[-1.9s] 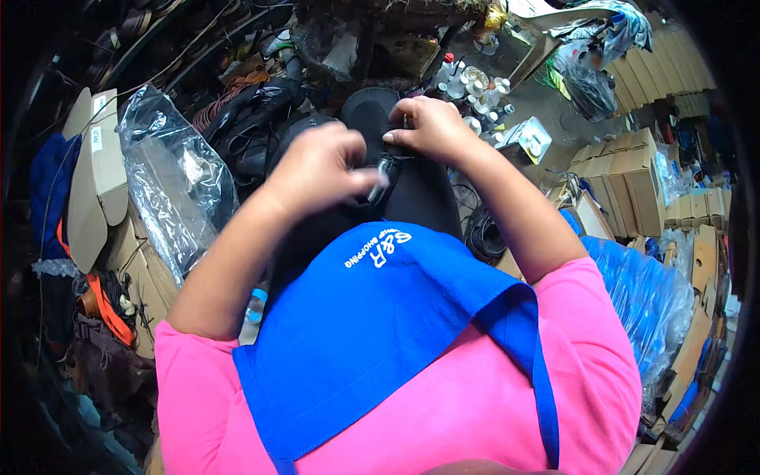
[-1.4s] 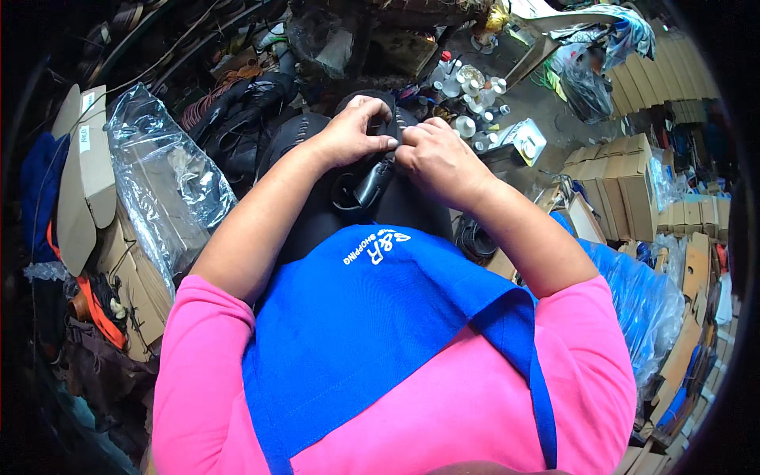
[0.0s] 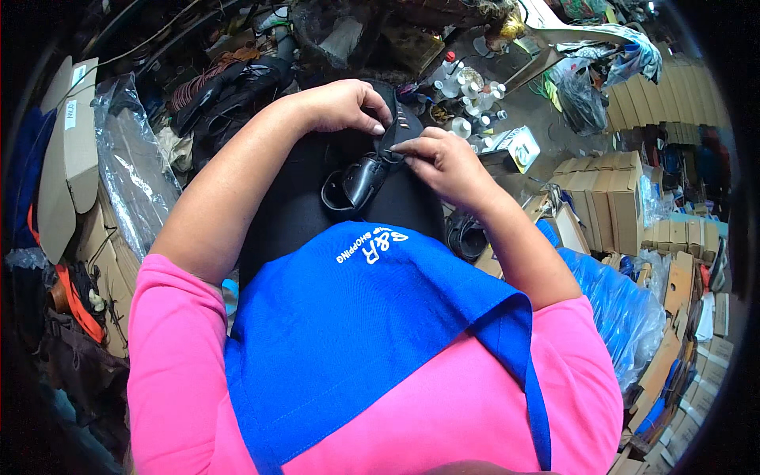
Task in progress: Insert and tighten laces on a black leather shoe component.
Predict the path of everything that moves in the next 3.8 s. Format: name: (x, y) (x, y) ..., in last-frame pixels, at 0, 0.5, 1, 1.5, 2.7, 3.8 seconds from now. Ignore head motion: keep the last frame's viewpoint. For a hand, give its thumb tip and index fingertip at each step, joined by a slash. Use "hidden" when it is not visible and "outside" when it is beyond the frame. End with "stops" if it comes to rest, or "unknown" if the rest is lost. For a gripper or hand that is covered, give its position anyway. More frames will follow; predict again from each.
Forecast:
thin black lace: (389, 156) (384, 154) (375, 148) stops
left hand: (378, 135)/(385, 126) (371, 150)/(387, 127) (293, 107)/(290, 101) (312, 114)/(309, 103) (318, 158)/(319, 153) (338, 153)/(350, 145)
right hand: (411, 162)/(399, 152) (394, 160)/(389, 150) (405, 169)/(389, 155) (408, 171)/(390, 157) (408, 170)/(390, 154) (405, 158)/(387, 150)

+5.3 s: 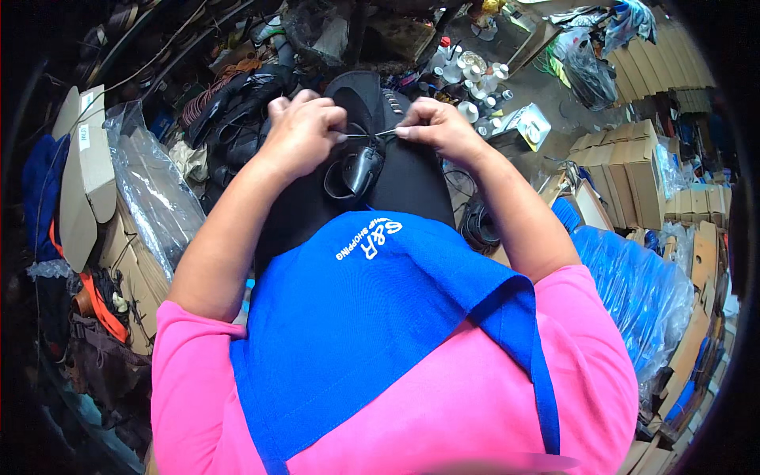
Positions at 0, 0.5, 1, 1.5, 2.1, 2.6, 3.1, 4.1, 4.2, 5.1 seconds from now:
thin black lace: (374, 137) (386, 139) (392, 137) (395, 129) (367, 137) (364, 135) (353, 133) (383, 138) stops
left hand: (337, 137)/(335, 132) (348, 141)/(350, 132) (353, 141)/(352, 137) (352, 141)/(353, 136) (212, 162)/(211, 162) (205, 177)/(208, 163) unknown
right hand: (398, 136)/(405, 134) (439, 156)/(440, 152) (424, 151)/(424, 136) (424, 106)/(428, 93) (460, 117)/(459, 113) (450, 145)/(442, 132) (589, 193)/(587, 188) (402, 143)/(392, 134) (404, 146)/(391, 138) (393, 125)/(396, 125)

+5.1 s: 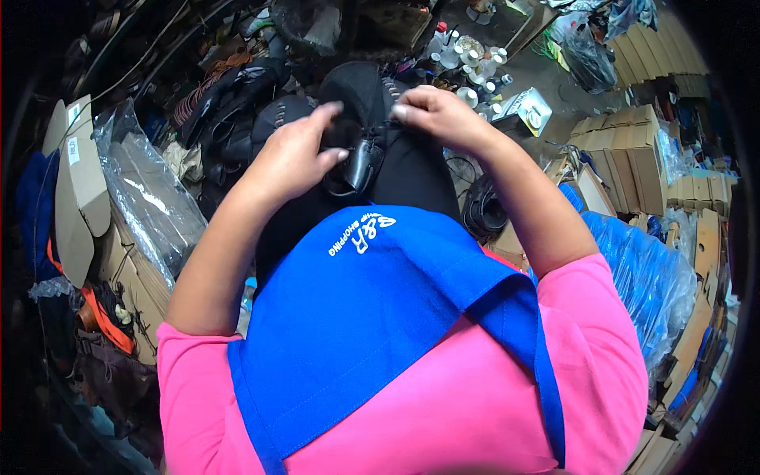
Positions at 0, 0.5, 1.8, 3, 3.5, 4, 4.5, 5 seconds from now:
thin black lace: (380, 128) (376, 123) (398, 136) (386, 129) (383, 129) (379, 127) (356, 127) (374, 129)
left hand: (333, 143)/(332, 104) (234, 74)/(253, 100) (380, 115)/(366, 76) (361, 117)/(375, 108) (367, 118)/(376, 107) (358, 119)/(371, 95) (313, 141)/(326, 132) (334, 131)/(345, 124)
right hand: (391, 117)/(394, 117) (452, 59)/(426, 67) (424, 148)/(438, 143) (404, 133)/(398, 127) (401, 130)/(390, 123) (390, 131)/(384, 122) (401, 140)/(383, 126) (403, 123)/(384, 120)

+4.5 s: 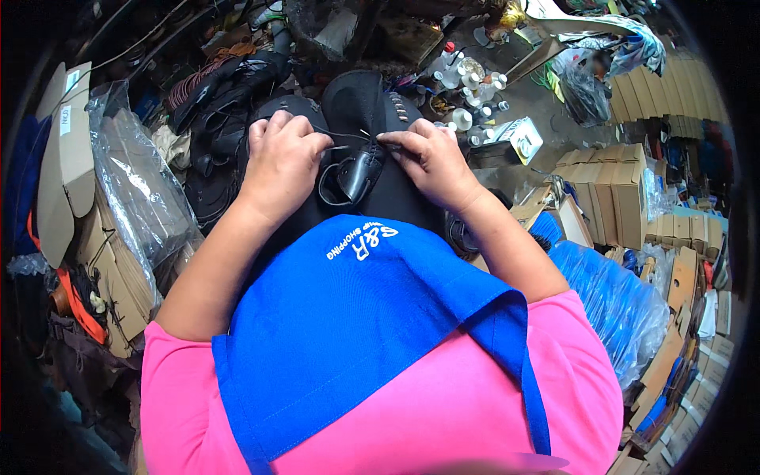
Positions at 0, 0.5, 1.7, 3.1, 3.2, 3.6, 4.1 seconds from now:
thin black lace: (356, 138) (373, 142) (368, 139) (393, 146) (392, 146) (394, 149) (362, 137)
left hand: (311, 147)/(326, 139) (333, 138)/(346, 133) (340, 146)/(350, 133) (347, 139)/(348, 130) (346, 140)/(348, 133) (348, 141)/(350, 134) (328, 141)/(335, 137)
right hand: (399, 156)/(383, 140) (402, 140)/(384, 135) (394, 150)/(379, 133) (432, 115)/(434, 114) (433, 116)/(428, 111) (422, 130)/(426, 125) (396, 141)/(392, 137)

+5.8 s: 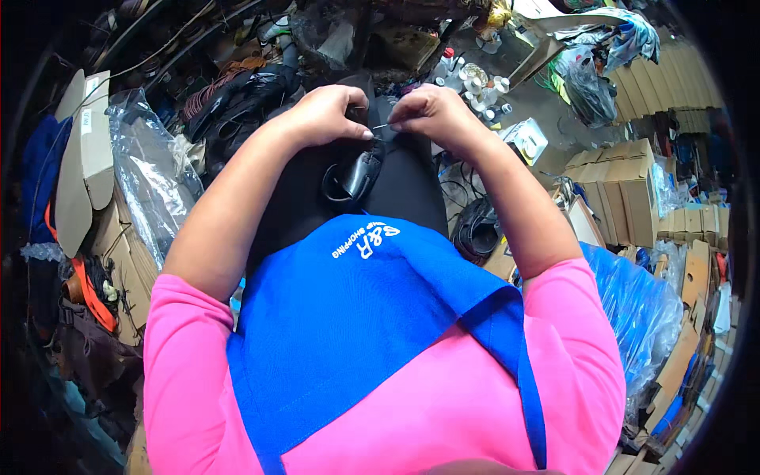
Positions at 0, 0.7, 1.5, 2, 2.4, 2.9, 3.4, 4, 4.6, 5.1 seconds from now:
black leather shoe upper: (356, 152) (355, 149) (353, 152) (349, 147) (350, 142) (350, 142) (350, 142) (373, 147) (363, 146) (371, 158)
thin black lace: (382, 133) (376, 137) (363, 140) (343, 136) (363, 138) (365, 133) (372, 139) (390, 151) (390, 151) (397, 159)
left hand: (361, 137)/(356, 111) (367, 138)/(370, 128) (354, 146)/(374, 133) (110, 108)/(102, 113) (329, 153)/(335, 129) (208, 85)/(223, 109) (204, 111)/(214, 132) (356, 184)/(351, 159) (349, 139)/(345, 113) (394, 143)/(390, 110)
right hand: (401, 131)/(396, 122) (389, 143)/(385, 137) (387, 142)/(381, 136) (380, 142)/(373, 137) (388, 138)/(393, 128) (450, 82)/(428, 83) (465, 145)/(457, 149) (386, 123)/(409, 106) (391, 135)/(408, 126) (406, 176)/(421, 178)

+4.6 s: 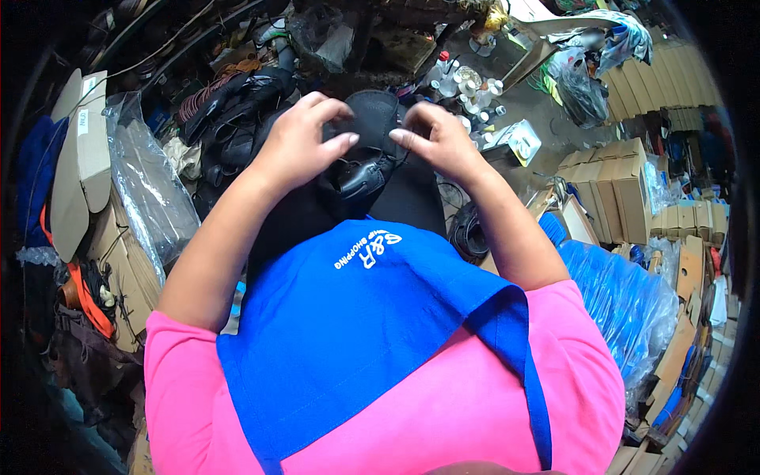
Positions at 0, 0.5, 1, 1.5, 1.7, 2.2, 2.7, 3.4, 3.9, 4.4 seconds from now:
thin black lace: (392, 157) (400, 161) (382, 153) (347, 143) (361, 149) (394, 148) (387, 147) (381, 145) (379, 147) (360, 143)
left hand: (350, 141)/(346, 116) (393, 146)/(389, 112) (285, 95)/(293, 89) (263, 137)/(257, 132) (222, 147)/(220, 138) (375, 135)/(382, 101) (371, 136)/(382, 128) (376, 141)/(384, 128) (370, 144)/(387, 124) (317, 140)/(338, 125)
right hand: (391, 138)/(407, 129) (406, 179)/(421, 180) (407, 123)/(406, 107) (387, 130)/(399, 101) (415, 124)/(411, 115) (412, 156)/(405, 144) (405, 155)/(400, 148) (403, 157)/(396, 147) (403, 159)/(389, 145) (403, 173)/(388, 154)

